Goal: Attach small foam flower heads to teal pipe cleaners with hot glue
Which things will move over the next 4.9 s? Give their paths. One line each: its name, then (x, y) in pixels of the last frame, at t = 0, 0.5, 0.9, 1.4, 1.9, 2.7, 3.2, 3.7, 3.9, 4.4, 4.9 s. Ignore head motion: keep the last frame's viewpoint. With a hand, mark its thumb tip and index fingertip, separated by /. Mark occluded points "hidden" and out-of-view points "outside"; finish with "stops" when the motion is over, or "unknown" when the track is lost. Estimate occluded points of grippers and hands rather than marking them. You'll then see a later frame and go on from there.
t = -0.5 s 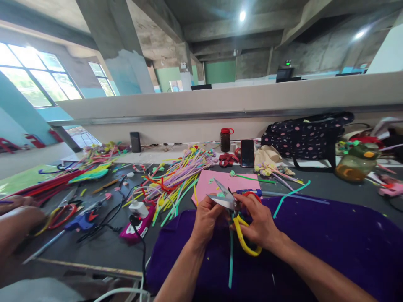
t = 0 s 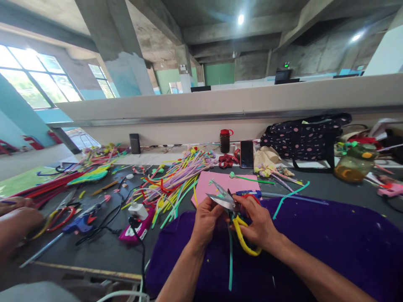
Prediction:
left hand: (226, 204)/(226, 202) (224, 204)/(224, 203) (225, 203)/(225, 202) (225, 203)/(225, 202) (224, 203)/(223, 203) (223, 204)/(223, 203) (221, 202)/(221, 203) (219, 202)/(220, 203) (217, 200)/(218, 202) (218, 201)/(220, 199) (220, 203)/(221, 203)

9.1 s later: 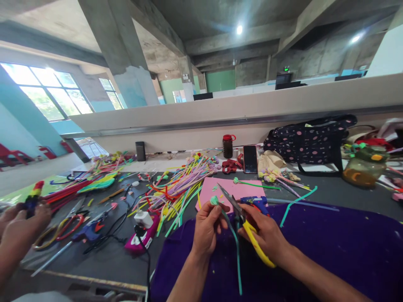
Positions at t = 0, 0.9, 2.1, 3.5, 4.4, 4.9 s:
teal pipe cleaner with flower head: (237, 241) (233, 244) (229, 246) (226, 246) (230, 246) (231, 245)

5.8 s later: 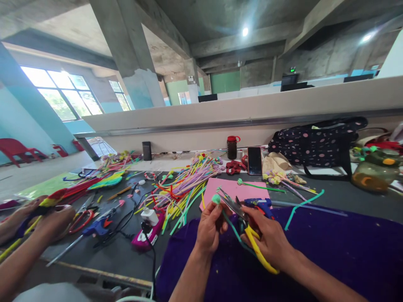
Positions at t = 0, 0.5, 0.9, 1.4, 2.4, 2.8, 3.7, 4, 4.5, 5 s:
teal pipe cleaner with flower head: (238, 235) (235, 242) (230, 247) (238, 239) (239, 242) (237, 242) (237, 241) (231, 246) stops
left hand: (221, 206)/(223, 206) (220, 208)/(224, 213) (221, 209)/(224, 213) (227, 209)/(230, 208) (228, 211)/(232, 209) (228, 210)/(231, 208) (225, 208)/(229, 210) (221, 208)/(226, 213) stops
right hand: (246, 236)/(243, 211) (248, 228)/(245, 208) (246, 236)/(244, 212) (248, 232)/(246, 208) (247, 235)/(244, 209) (249, 233)/(245, 208) (249, 231)/(246, 208) (248, 231)/(245, 208) stops

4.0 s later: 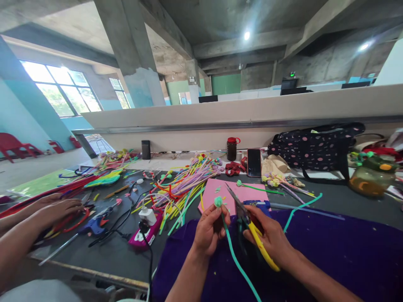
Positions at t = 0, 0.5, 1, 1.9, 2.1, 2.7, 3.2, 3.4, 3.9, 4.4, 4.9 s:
teal pipe cleaner with flower head: (230, 247) (232, 248) (232, 249) (228, 251) (229, 250) (230, 250) (227, 250) (224, 251) stops
yellow and red handled scissors: (250, 223) (246, 227) (246, 226) (245, 229) (246, 229) (246, 228) (248, 226) (248, 226) (245, 232) stops
left hand: (221, 209)/(226, 213) (222, 209)/(225, 208) (222, 209)/(225, 211) (219, 210)/(221, 219) (219, 210)/(221, 219) (220, 211)/(223, 218) (217, 210)/(220, 218) (216, 211)/(218, 221) (216, 215)/(219, 225) stops
right hand: (247, 233)/(245, 210) (245, 237)/(243, 212) (248, 236)/(244, 211) (244, 239)/(243, 214) (244, 239)/(243, 213) (246, 236)/(244, 212) (247, 235)/(245, 212) (245, 238)/(243, 214) (243, 243)/(242, 216) (246, 242)/(242, 217) (244, 245)/(241, 217)

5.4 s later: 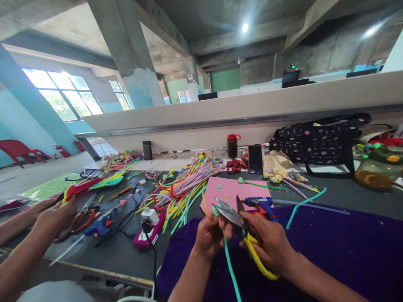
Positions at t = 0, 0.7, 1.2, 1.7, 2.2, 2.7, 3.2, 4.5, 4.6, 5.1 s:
teal pipe cleaner with flower head: (227, 253) (227, 253) (225, 253) (230, 264) (229, 269) (229, 259) (234, 245) (238, 247) (235, 250) (224, 255)
yellow and red handled scissors: (246, 232) (247, 232) (249, 229) (304, 232) (338, 244) (342, 246) (353, 245) stops
left hand: (218, 216)/(221, 228) (217, 217)/(220, 228) (216, 216)/(218, 228) (235, 232)/(239, 236) (243, 245)/(244, 247) (246, 233)/(241, 238) (246, 219)/(242, 221) (251, 217)/(248, 222) (249, 216)/(247, 219) (242, 218)/(244, 220)
right hand: (247, 242)/(242, 216) (249, 241)/(243, 215) (249, 236)/(245, 212) (304, 241)/(302, 216) (354, 257)/(336, 234) (360, 255)/(341, 239) (253, 222)/(242, 203) (258, 225)/(241, 203) (255, 222)/(240, 201) (246, 220)/(238, 209)

